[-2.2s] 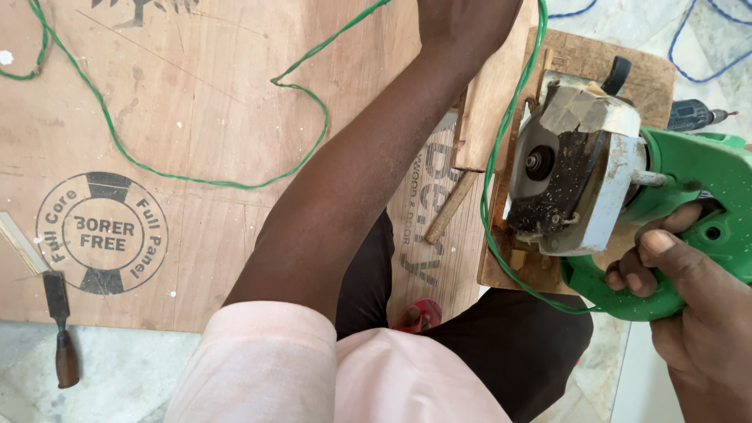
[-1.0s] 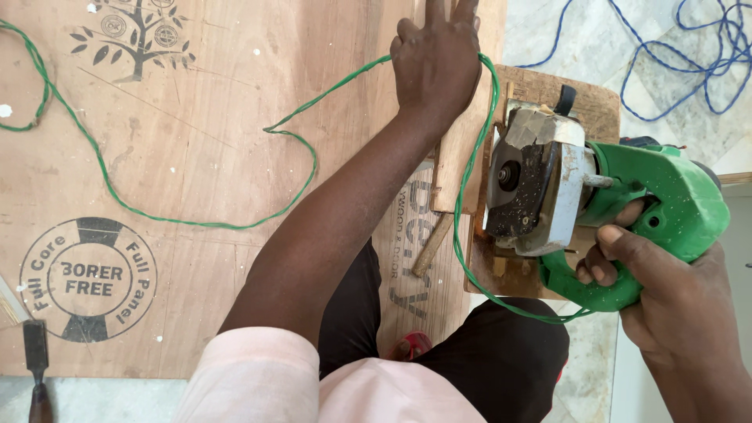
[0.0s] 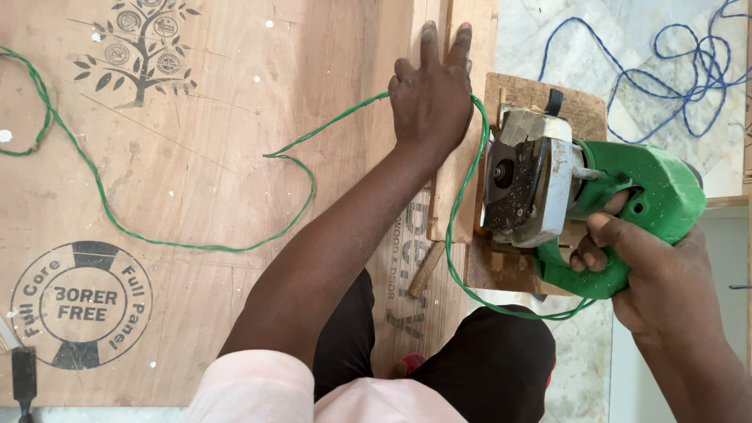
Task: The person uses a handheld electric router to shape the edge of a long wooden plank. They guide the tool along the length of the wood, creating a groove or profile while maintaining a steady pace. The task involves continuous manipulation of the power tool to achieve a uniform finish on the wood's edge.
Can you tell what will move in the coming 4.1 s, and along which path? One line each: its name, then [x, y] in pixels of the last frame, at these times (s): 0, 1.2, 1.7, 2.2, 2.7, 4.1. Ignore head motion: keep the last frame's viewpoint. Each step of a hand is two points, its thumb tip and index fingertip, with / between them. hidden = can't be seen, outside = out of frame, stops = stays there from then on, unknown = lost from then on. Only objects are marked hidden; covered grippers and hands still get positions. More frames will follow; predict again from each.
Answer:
green electric cutter with wooden guide plate: [573, 186] [572, 158] [571, 147] [572, 130] [570, 116] [568, 90]
green twisted power cord: [268, 155] [263, 153] [260, 149] [256, 143] [250, 141] [242, 137]
right hand: [602, 224]/[609, 210] [599, 188]/[603, 177] [598, 176]/[604, 163] [598, 156]/[603, 144] [596, 142]/[597, 128] [599, 108]/[602, 97]

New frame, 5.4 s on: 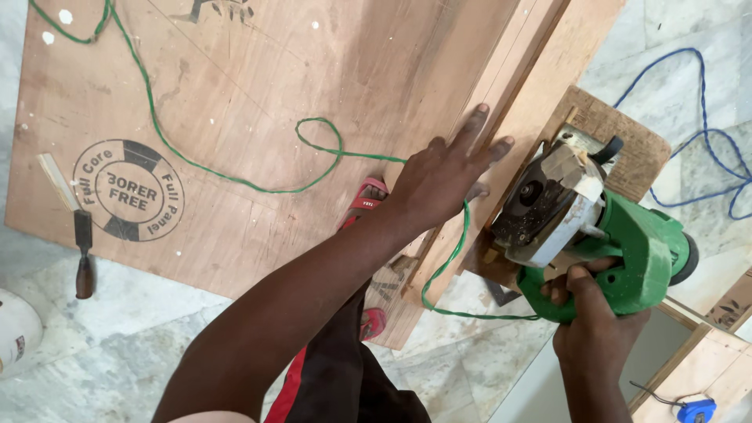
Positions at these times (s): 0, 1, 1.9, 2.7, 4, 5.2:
green electric cutter with wooden guide plate: [590, 217] [603, 193] [616, 172] [631, 149] [663, 102] [687, 68]
green twisted power cord: [301, 122] [320, 83] [286, 35] stops
left hand: [481, 190]/[509, 140] [581, 25]/outside outside outside outside outside
right hand: [576, 274]/[592, 262] [586, 260]/[603, 251] [601, 239]/[619, 229] [616, 217]/[633, 210] [643, 181]/[666, 163] [671, 142]/[694, 123]

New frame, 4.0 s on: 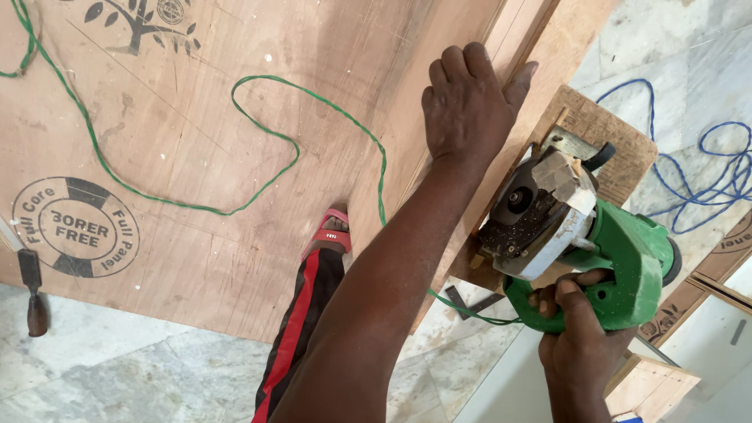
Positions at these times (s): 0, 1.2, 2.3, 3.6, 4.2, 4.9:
green electric cutter with wooden guide plate: [584, 215] [605, 186] [628, 152] [658, 102] [677, 78] [689, 63]
left hand: [535, 69]/[479, 69] [534, 70]/[479, 67] [533, 70]/[480, 64] [533, 71]/[478, 61] [533, 69]/[477, 52] [533, 69]/[476, 47]
right hand: [564, 290]/[584, 277] [589, 257]/[609, 242] [611, 224]/[634, 208] [643, 179]/[665, 164] [657, 156]/[683, 140] [672, 138]/[697, 120]

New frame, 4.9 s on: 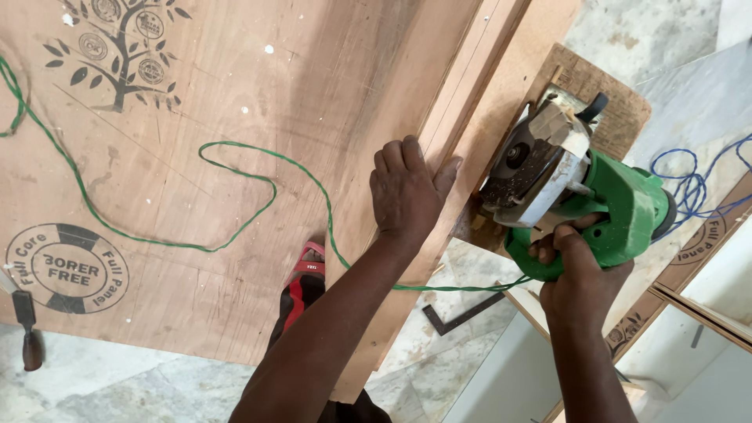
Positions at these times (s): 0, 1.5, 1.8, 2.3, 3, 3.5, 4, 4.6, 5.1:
green electric cutter with wooden guide plate: [573, 176] [590, 144] [591, 135] [597, 129] [601, 111] [611, 99] [620, 88] [628, 72] [638, 59]
left hand: [461, 163]/[413, 144] outside outside outside outside stops
right hand: [563, 235]/[580, 223] [576, 213]/[592, 204] [579, 207]/[594, 201] [585, 199]/[603, 187] [592, 184]/[609, 173] [601, 174]/[617, 163] [607, 162]/[624, 150] [616, 148]/[633, 135] [625, 135]/[643, 121]

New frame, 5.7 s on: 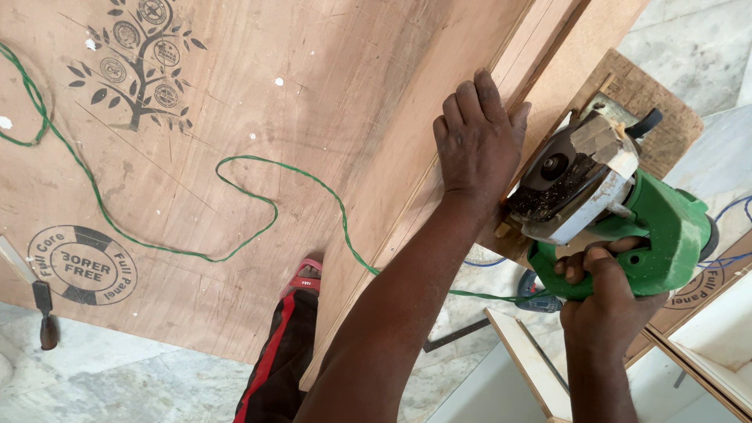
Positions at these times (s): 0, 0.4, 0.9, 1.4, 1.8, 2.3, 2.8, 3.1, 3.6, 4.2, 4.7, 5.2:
green electric cutter with wooden guide plate: [617, 188] [625, 180] [636, 168] [647, 155] [655, 148] [663, 138] [672, 130] [676, 125] [688, 116] [701, 116] [707, 110] [710, 102]
right hand: [595, 257]/[614, 247] [601, 249]/[619, 240] [612, 239]/[629, 228] [623, 227]/[643, 217] [627, 220]/[649, 210] [635, 209]/[656, 200] [643, 204]/[665, 189] [648, 197]/[670, 184] [662, 184]/[685, 171] [677, 171]/[700, 159] [682, 165]/[706, 152] [682, 160]/[708, 144]

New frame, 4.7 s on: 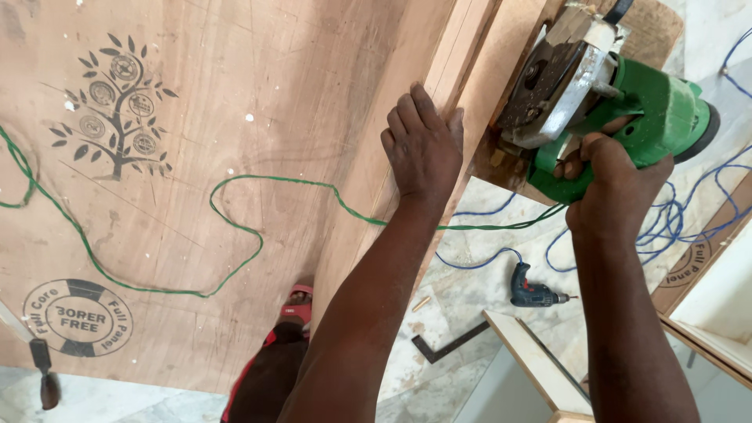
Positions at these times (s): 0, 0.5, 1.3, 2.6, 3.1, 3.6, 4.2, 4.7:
green electric cutter with wooden guide plate: [602, 94] [601, 87] [592, 81] [606, 70] [594, 91] [593, 86] [599, 67] [608, 55]
left hand: [459, 114]/[413, 85] [457, 116]/[411, 87] [459, 114]/[411, 87] [455, 121]/[412, 83] [509, 5]/outside outside stops
right hand: [592, 145]/[609, 130] [590, 140]/[607, 123] [596, 136]/[615, 118] [594, 143]/[614, 119] [582, 160]/[598, 143] [576, 158]/[595, 144] [587, 140]/[606, 125] [596, 128]/[615, 109]

